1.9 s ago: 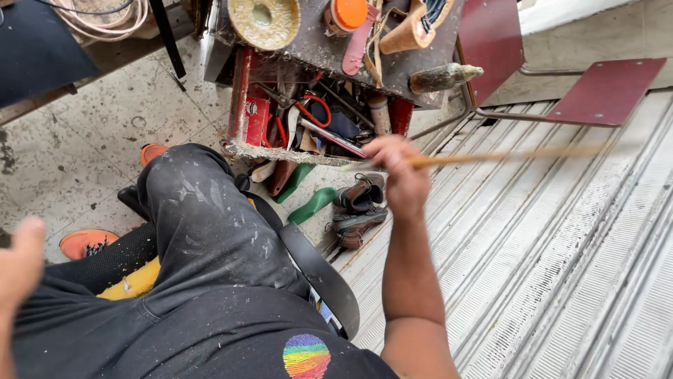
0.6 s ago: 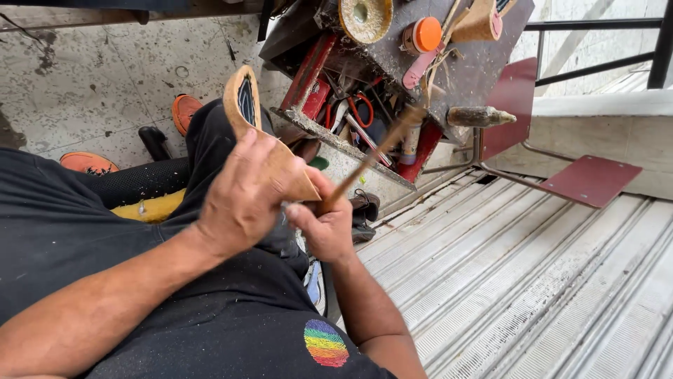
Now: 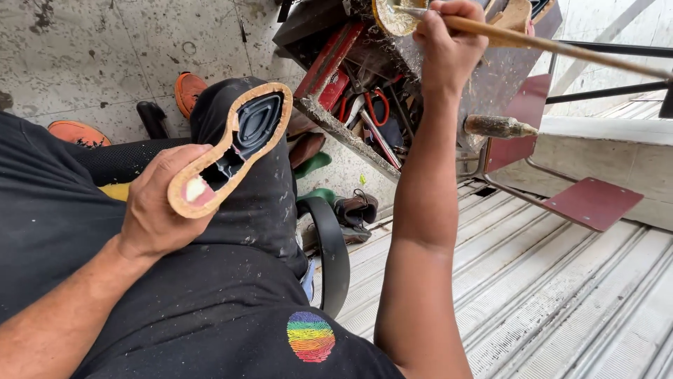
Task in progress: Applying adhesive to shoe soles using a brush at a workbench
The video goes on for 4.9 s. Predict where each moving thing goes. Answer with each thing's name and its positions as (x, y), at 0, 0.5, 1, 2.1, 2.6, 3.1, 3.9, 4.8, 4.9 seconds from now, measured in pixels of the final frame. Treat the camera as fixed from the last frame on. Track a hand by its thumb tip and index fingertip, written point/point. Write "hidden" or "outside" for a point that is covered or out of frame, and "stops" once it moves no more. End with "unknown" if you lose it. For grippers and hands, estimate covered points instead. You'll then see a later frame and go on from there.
long wooden-handled glue brush: (531, 42) (537, 0) (447, 110) (384, 184) (370, 178) (371, 171) (405, 182) (421, 114) (416, 100)
cork wedge shoe sole with black hollow interior: (229, 151) (226, 150) (218, 152) (219, 168) (215, 167) (219, 167) (223, 168) stops
left hand: (213, 187)/(201, 148) (213, 186)/(195, 147) (205, 186)/(194, 146) (202, 199)/(196, 163) (198, 192)/(193, 162) (200, 197)/(196, 162) (209, 197)/(198, 163) stops
right hand: (429, 12)/(438, 10) outside (390, 83)/(400, 83) (293, 120)/(302, 124) (270, 126)/(280, 130) (264, 133)/(275, 133) (298, 142)/(297, 154) (318, 92)/(330, 97) (312, 95)/(325, 97)

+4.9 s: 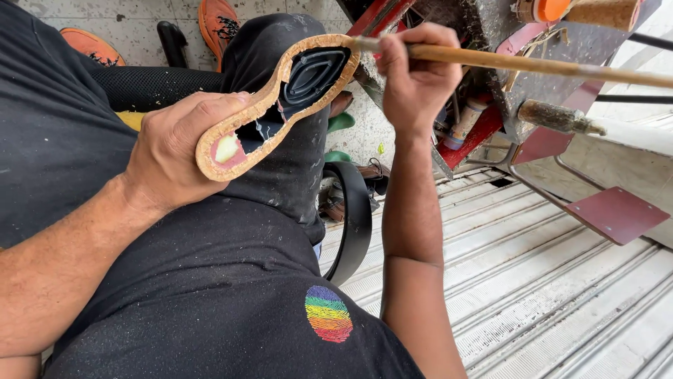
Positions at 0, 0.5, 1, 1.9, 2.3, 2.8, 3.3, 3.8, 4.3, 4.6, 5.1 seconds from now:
long wooden-handled glue brush: (515, 63) (479, 166) (489, 147) (459, 117) (516, 81) (607, 34) outside (423, 172) (439, 147) (425, 154) (416, 209)
cork wedge shoe sole with black hollow interior: (277, 108) (280, 109) (279, 107) (271, 102) (274, 100) (274, 99) (274, 97) (285, 91) (284, 93) (280, 93) (279, 88)
left hand: (245, 142)/(244, 100) (244, 139)/(245, 99) (243, 138)/(245, 95) (239, 135)/(239, 94) (235, 133)/(239, 89) (239, 133)/(245, 87) (256, 144)/(239, 85) (247, 123)/(244, 83) (243, 128)/(242, 85) (238, 125)/(240, 88) (242, 113)/(256, 77)
right hand: (386, 36)/(401, 40) (327, 135)/(334, 139) (346, 111)/(359, 111) (318, 74)/(332, 78) (399, 23)/(413, 35) unknown

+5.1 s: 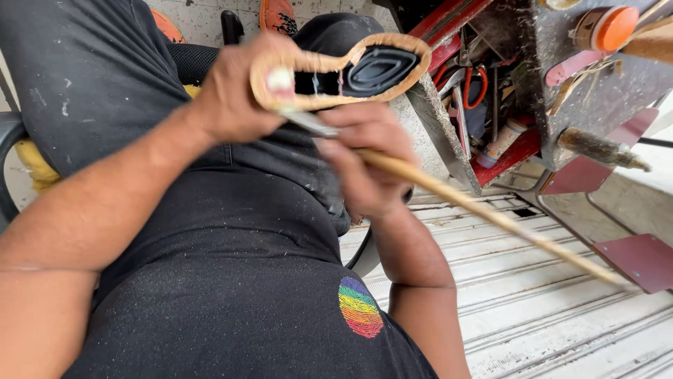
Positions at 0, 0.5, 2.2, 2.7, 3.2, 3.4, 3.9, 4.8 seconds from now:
long wooden-handled glue brush: (457, 198) (453, 214) (434, 198) (432, 167) (519, 92) (575, 120) outside (638, 108)
cork wedge shoe sole with black hollow interior: (339, 76) (249, 148) hidden hidden (261, 167) (253, 164) (217, 119) (294, 104)
left hand: (301, 94)/(319, 64) (220, 67)/(273, 69) unknown
right hand: (323, 142)/(339, 143) (303, 180)/(327, 172) (288, 213)/(298, 211) (319, 150)/(340, 159) (358, 48)/(381, 52) (450, 17)/(458, 38) outside (394, 64)/(427, 49)

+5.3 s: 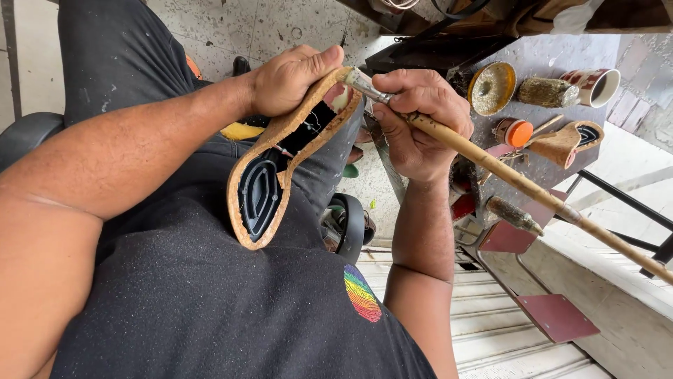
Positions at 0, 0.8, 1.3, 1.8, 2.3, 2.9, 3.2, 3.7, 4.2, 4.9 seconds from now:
long wooden-handled glue brush: (507, 175) (501, 140) (411, 245) (430, 239) (484, 133) (467, 145) (490, 142) (443, 178) (363, 232) (574, 160)
cork wedge shoe sole with black hollow interior: (290, 155) (283, 159) (282, 151) (281, 156) (275, 156) (277, 159) (275, 155) (275, 159) (277, 152) (283, 155)
left hand: (340, 46)/(320, 102) (322, 51)/(315, 110) (319, 44)/(302, 97) (320, 47)/(302, 102) (314, 51)/(307, 107) (320, 53)/(298, 106) (317, 54)/(302, 109) (314, 56)/(310, 106) (306, 49)/(304, 103) (287, 113)/(312, 98)
right hand: (376, 103)/(394, 108) (396, 85)/(415, 93) (297, 167)/(304, 174) (309, 141)/(324, 156) (381, 86)/(400, 95) (344, 129)/(366, 131) (390, 104)/(405, 114) (337, 118)/(357, 130) (283, 174)/(294, 179) (511, 104)/(518, 106)

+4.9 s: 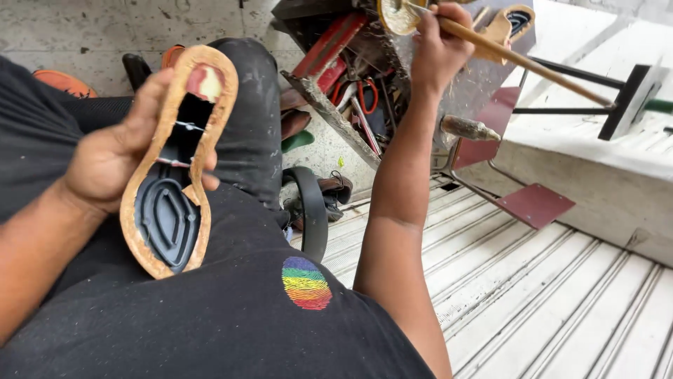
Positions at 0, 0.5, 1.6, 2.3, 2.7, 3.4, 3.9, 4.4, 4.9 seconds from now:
long wooden-handled glue brush: (507, 54) (456, 9) (495, 107) (331, 200) (378, 160) (343, 170) (403, 151) (393, 130) (390, 87)
cork wedge shoe sole with black hollow interior: (179, 163) (226, 140) (241, 113) (251, 117) (250, 122) (250, 106) (236, 94) (239, 108) (236, 111)
left hand: (154, 114)/(187, 83) (215, 114)/(218, 94) (214, 87)/(235, 92) (219, 93)/(239, 92) (219, 102)/(239, 97) (221, 107)/(224, 71) (218, 119)/(197, 86) (220, 131)/(206, 103) (214, 132)/(203, 103)
right hand: (427, 12)/(434, 12) outside/(429, 0) (442, 34)/(449, 37) (254, 127)/(261, 129) (297, 95)/(304, 101) (252, 193)/(265, 187) (306, 121)/(321, 122) (281, 113)/(293, 110) (308, 55)/(318, 58)

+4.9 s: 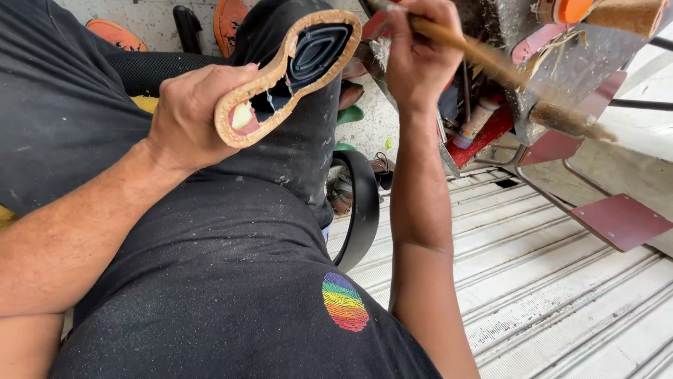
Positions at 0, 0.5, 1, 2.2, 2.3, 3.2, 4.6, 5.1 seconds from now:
long wooden-handled glue brush: (489, 63) (467, 86) (429, 196) (499, 61) (528, 26) (468, 90) outside hidden
cork wedge shoe sole with black hollow interior: (288, 80) (284, 77) (287, 82) (284, 78) (282, 75) (282, 78) outside (627, 54)
left hand: (261, 105)/(252, 68) (253, 107)/(248, 72) (259, 124)/(250, 75) (253, 105)/(249, 66) (250, 105)/(249, 65) (256, 107)/(247, 70) (318, 130)/(339, 97) (177, 126)/(179, 88)
right hand: (385, 13)/(399, 17) (334, 94)/(348, 100) (290, 165)/(303, 166) (393, 8)/(405, 13) (386, 12)/(403, 14) (344, 43)/(354, 49) outside (653, 40)/outside

